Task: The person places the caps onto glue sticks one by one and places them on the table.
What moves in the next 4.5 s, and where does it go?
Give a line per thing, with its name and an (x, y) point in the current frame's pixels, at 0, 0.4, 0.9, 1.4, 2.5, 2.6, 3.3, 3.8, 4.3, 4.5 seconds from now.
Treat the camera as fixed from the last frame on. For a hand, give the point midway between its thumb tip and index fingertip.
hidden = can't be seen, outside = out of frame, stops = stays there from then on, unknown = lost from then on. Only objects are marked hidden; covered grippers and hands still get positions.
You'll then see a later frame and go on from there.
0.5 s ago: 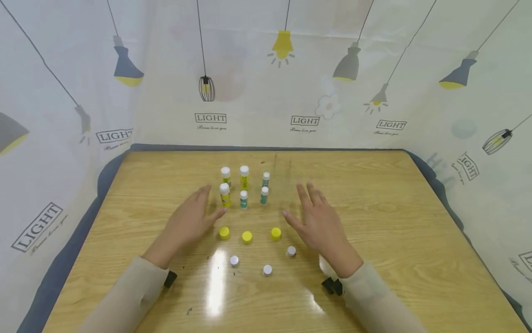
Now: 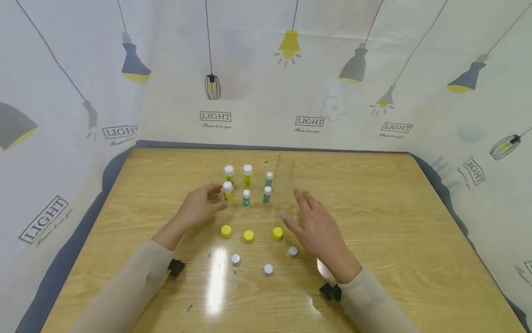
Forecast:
yellow glue stick: (229, 194) (229, 194) (228, 194) (228, 194) (225, 200) (223, 200) (222, 202) stops
left hand: (229, 192) (231, 193) (233, 193) (233, 193) (230, 198) (228, 198) (228, 202) stops

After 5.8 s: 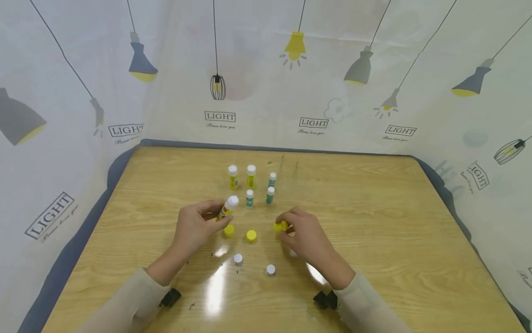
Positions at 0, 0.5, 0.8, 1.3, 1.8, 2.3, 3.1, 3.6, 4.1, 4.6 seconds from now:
yellow glue stick: (228, 209) (229, 209) (231, 211) (234, 214) (237, 215) (240, 216) (245, 215) (249, 215) stops
yellow cap: (280, 227) (279, 222) (278, 220) (277, 219) (276, 219) (276, 217) stops
left hand: (233, 209) (234, 210) (236, 211) (238, 212) (242, 212) (243, 212) (245, 211) (247, 209) stops
right hand: (278, 226) (278, 221) (276, 219) (276, 218) (276, 217) stops

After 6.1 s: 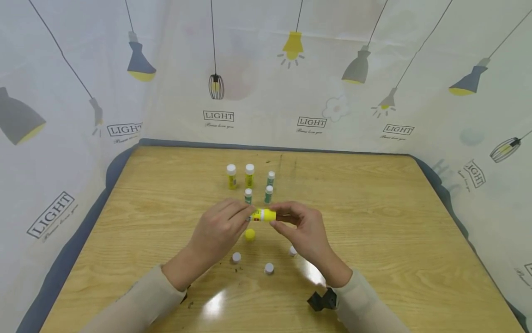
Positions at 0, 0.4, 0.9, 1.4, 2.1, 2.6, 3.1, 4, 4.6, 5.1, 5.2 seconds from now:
yellow glue stick: (254, 216) (254, 216) (256, 216) (256, 215) (258, 215) (259, 214) (260, 213) (264, 212) (278, 204) (290, 201) (293, 200)
yellow cap: (270, 216) (269, 216) (270, 216) (269, 214) (271, 214) (270, 213) (273, 212) (282, 210) (297, 203) (308, 199) (310, 197)
left hand: (254, 209) (254, 209) (255, 209) (255, 209) (257, 209) (257, 206) (259, 209) (254, 209) (245, 207) (242, 201) (242, 201)
right hand: (272, 214) (270, 214) (270, 214) (270, 212) (271, 211) (271, 210) (272, 209) (280, 207) (294, 202) (306, 197) (308, 195)

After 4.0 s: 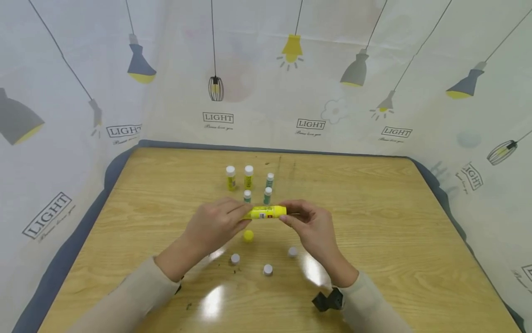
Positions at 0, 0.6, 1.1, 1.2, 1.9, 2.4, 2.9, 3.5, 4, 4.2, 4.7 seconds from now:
yellow glue stick: (263, 213) (277, 206) (289, 203) (292, 201) (312, 195) (328, 193) (341, 191) (353, 190) (358, 190) stops
yellow cap: (281, 211) (296, 205) (307, 200) (309, 198) (326, 191) (340, 187) (349, 184) (359, 183) (365, 181) stops
left hand: (253, 210) (244, 208) (242, 202) (242, 202) (240, 200) (240, 201) (237, 198) (232, 193) (230, 191) (229, 190) (225, 186)
right hand: (279, 209) (293, 203) (305, 198) (307, 197) (322, 190) (335, 185) (345, 182) (356, 181) (361, 180) stops

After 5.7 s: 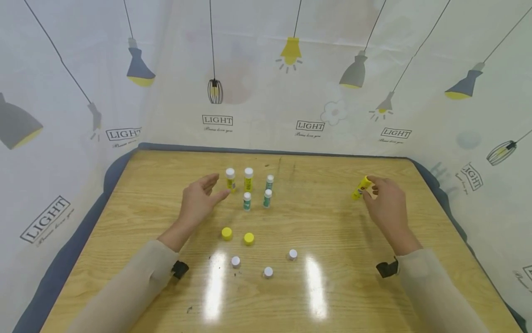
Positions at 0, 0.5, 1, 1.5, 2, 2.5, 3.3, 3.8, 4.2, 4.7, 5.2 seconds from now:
right hand: (361, 185) (348, 191) (342, 195) (337, 198) (336, 199) (332, 202) (332, 203) (330, 204) (328, 203) (326, 203) (318, 204)

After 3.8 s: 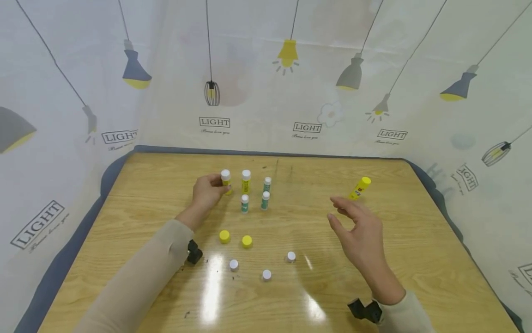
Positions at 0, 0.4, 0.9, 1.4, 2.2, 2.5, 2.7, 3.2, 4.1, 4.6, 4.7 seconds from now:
yellow glue stick: (227, 182) (224, 183) (222, 185) (222, 191) (223, 196) (223, 197) (224, 198) (225, 203) (228, 209) stops
yellow cap: (247, 241) (247, 241) (247, 241) (247, 241) (247, 241) (247, 241) (247, 241) (247, 244) (252, 232) (260, 228) (261, 227)
left hand: (230, 180) (228, 181) (227, 184) (227, 190) (229, 196) (229, 197) (230, 198) (231, 203) (234, 208) stops
right hand: (328, 205) (326, 205) (324, 205) (315, 206) (275, 220) (255, 229) (249, 233) (245, 242) (252, 230) (260, 226) (261, 225)

